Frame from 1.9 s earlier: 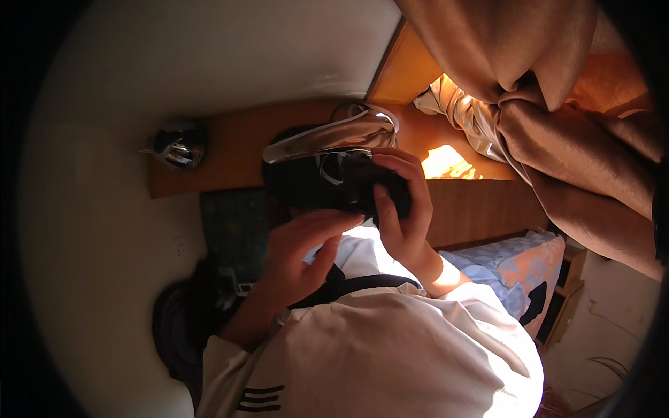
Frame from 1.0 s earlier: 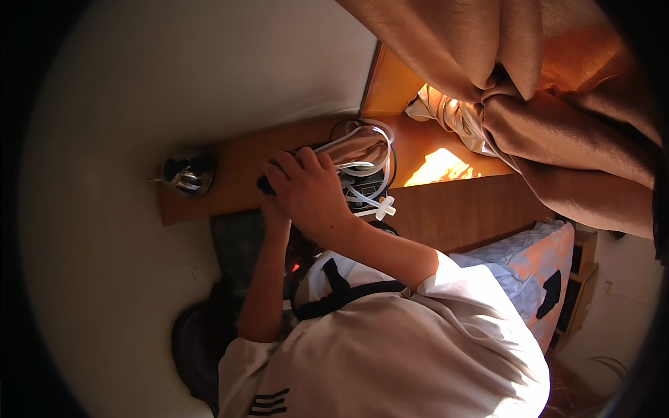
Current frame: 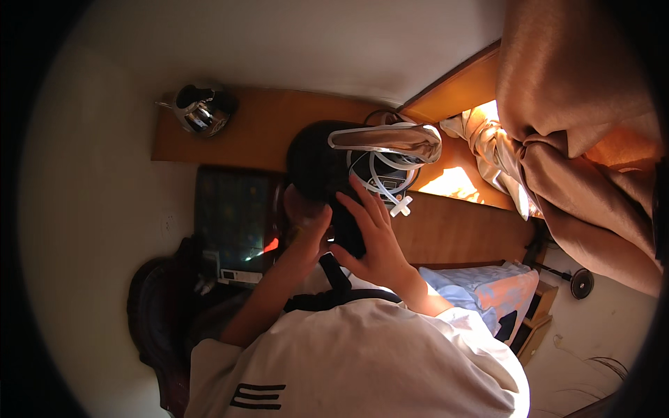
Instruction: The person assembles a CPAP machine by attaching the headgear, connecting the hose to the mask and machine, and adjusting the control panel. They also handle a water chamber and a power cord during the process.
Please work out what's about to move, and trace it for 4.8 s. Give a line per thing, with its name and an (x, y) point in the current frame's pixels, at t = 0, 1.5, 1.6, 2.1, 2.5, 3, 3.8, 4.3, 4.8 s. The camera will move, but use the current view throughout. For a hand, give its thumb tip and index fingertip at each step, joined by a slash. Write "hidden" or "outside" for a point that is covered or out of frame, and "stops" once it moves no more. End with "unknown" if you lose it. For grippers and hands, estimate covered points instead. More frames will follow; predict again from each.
dark navy cloth: (347, 228) (332, 119) (352, 122) (318, 128) (307, 130) (345, 123) (298, 134) (295, 137) (296, 155)
black appliance with chrome spout: (350, 165) (363, 172) (358, 173) (360, 174) (360, 175) (361, 176) (355, 168) (354, 166) (350, 162)
left hand: (321, 206)/(341, 200) (327, 153)/(342, 135) (343, 150)/(358, 135) (319, 160)/(331, 141) (307, 160)/(312, 144) (337, 154)/(351, 139) (315, 167)/(316, 130) (314, 167)/(313, 130) (312, 184)/(316, 151)
right hand: (339, 243)/(343, 195) (397, 170)/(424, 148) (398, 171)/(424, 146) unknown

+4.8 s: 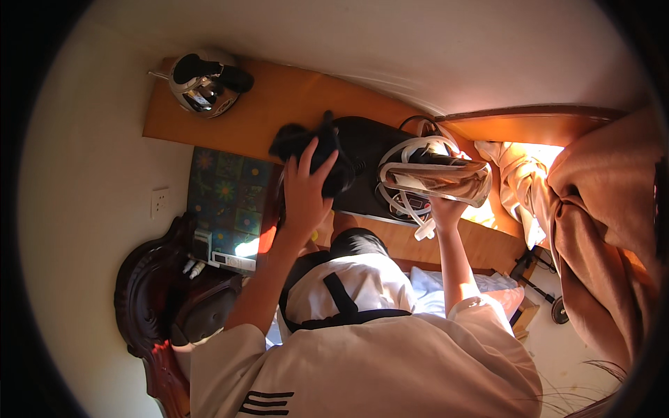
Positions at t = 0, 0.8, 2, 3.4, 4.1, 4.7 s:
dark navy cloth: (314, 155) (287, 201) (353, 194) (381, 190) (383, 172) (382, 188)
black appliance with chrome spout: (374, 170) (388, 172) (389, 195) (397, 198) (398, 193) (408, 193)
left hand: (328, 189)/(339, 154) (288, 218)/(283, 193) (304, 182)/(328, 154) (313, 184)/(334, 156) (312, 184)/(333, 156) (317, 176)/(329, 151)
right hand: (424, 182)/(456, 164) (426, 169)/(449, 154) (347, 206)/(353, 178) (368, 209)/(374, 182) (368, 185)/(375, 167) (339, 148)/(351, 125)

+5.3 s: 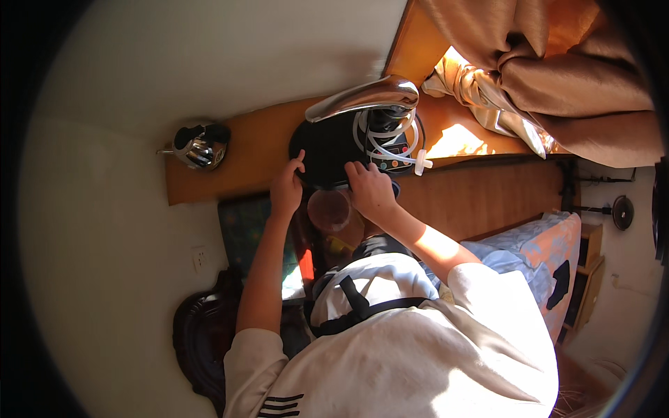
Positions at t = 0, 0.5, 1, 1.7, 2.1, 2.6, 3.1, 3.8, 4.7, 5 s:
dark navy cloth: (366, 176) (360, 184) (427, 238) (452, 195) (455, 193) (421, 159) (400, 149) (400, 144) (429, 140) (439, 127)
translucent hose with plastic cap: (387, 138) (387, 138) (387, 138) (390, 136) (393, 138) (385, 127) (370, 128) (368, 129) (381, 129) (386, 132)
black power cord: (421, 131) (421, 131) (421, 131) (421, 131) (423, 121) (412, 116) (402, 111) (398, 112) (406, 100) (426, 115)
left hand: (293, 174)/(297, 170) (294, 172)/(302, 152) (302, 170)/(307, 147) (392, 180)/(404, 148) (380, 163)/(378, 157) (362, 147)/(351, 143) (342, 136)/(335, 129) (344, 146)/(332, 128) (365, 164)/(354, 135) (357, 156)/(344, 147)
right hand: (357, 187)/(352, 172) (352, 194)/(347, 177) (428, 228)/(433, 214) (458, 182)/(455, 173) (458, 182)/(454, 173) (420, 154)/(422, 136) (394, 136)/(397, 120) (397, 141)/(393, 118) (412, 113)/(405, 109) (424, 117)/(430, 112)

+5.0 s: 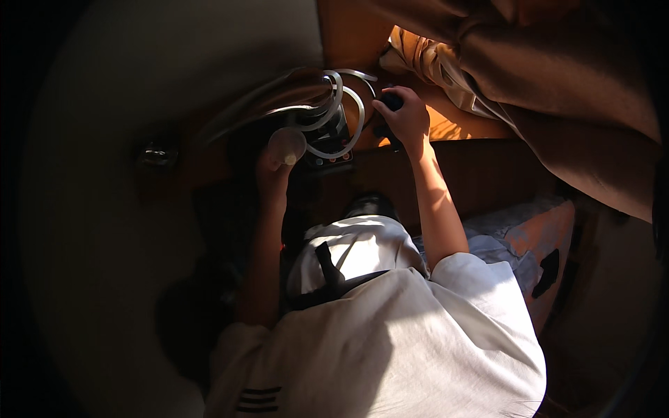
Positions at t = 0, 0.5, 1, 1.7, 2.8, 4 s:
dark navy cloth: (389, 113) (401, 112) stops
translucent hose with plastic cap: (327, 120) (317, 126) (319, 143) (295, 142) (317, 150) (316, 132)
black power cord: (371, 99) (353, 115) (353, 126) (282, 158) (300, 176) (319, 178)
black appliance with chrome spout: (287, 134) (287, 134) (287, 134) (272, 139) (270, 143) (285, 147)
left hand: (292, 152)/(284, 139) (275, 139)/(266, 122) (298, 130)/(289, 129) (280, 173)/(294, 169) (280, 124)/(291, 123) (285, 106)/(282, 102)
right hand: (377, 99)/(387, 91) (387, 91)/(392, 76) (359, 89)/(354, 75) (287, 116)/(307, 63) (319, 123)/(295, 69) (309, 149)/(309, 143)

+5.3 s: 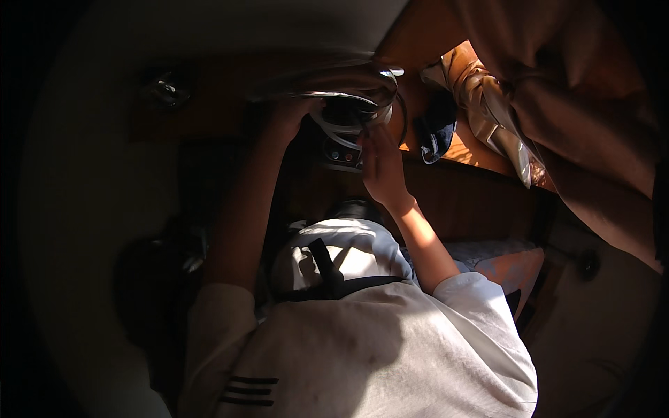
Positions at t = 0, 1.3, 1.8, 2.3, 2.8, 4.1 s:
translucent hose with plastic cap: (345, 120) (339, 76) (323, 74) (335, 83) (343, 124) (343, 124)
black power cord: (371, 131) (339, 138) (340, 150) (370, 188) (520, 69) (340, 219)
left hand: (320, 89)/(319, 81) (316, 83)/(328, 95) (312, 91)/(298, 72) (317, 96)/(307, 86) (272, 160)/(269, 140) (224, 131)/(222, 122)
right hand: (366, 143)/(359, 138) (333, 150)/(335, 130) (350, 131)/(339, 137) (388, 193)/(385, 189) (526, 102)/(517, 82) (324, 254)/(320, 254)

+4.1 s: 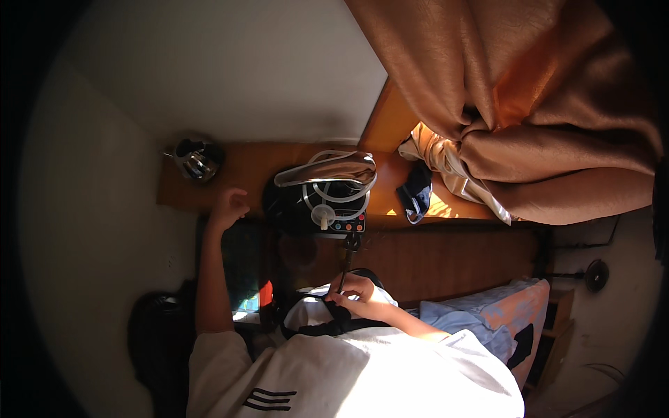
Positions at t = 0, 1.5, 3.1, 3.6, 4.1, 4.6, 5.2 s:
translucent hose with plastic cap: (337, 196) (327, 176) (254, 184) (353, 288) (248, 167) (445, 241) (323, 278)
black power cord: (345, 272) hidden hidden (331, 156) stops
left hand: (248, 204)/(245, 197) (283, 183)/(291, 180) (113, 218)/(129, 208) (231, 244)/(243, 265) (91, 260)/(91, 261) (320, 259)/(336, 270) (249, 248)/(271, 235)
right hand: (334, 298)/(331, 298) (317, 163)/(332, 163) (303, 139)/(290, 125) (410, 290)/(412, 286) (282, 106)/(270, 89) (470, 262)/(467, 254) (344, 307)/(331, 305)

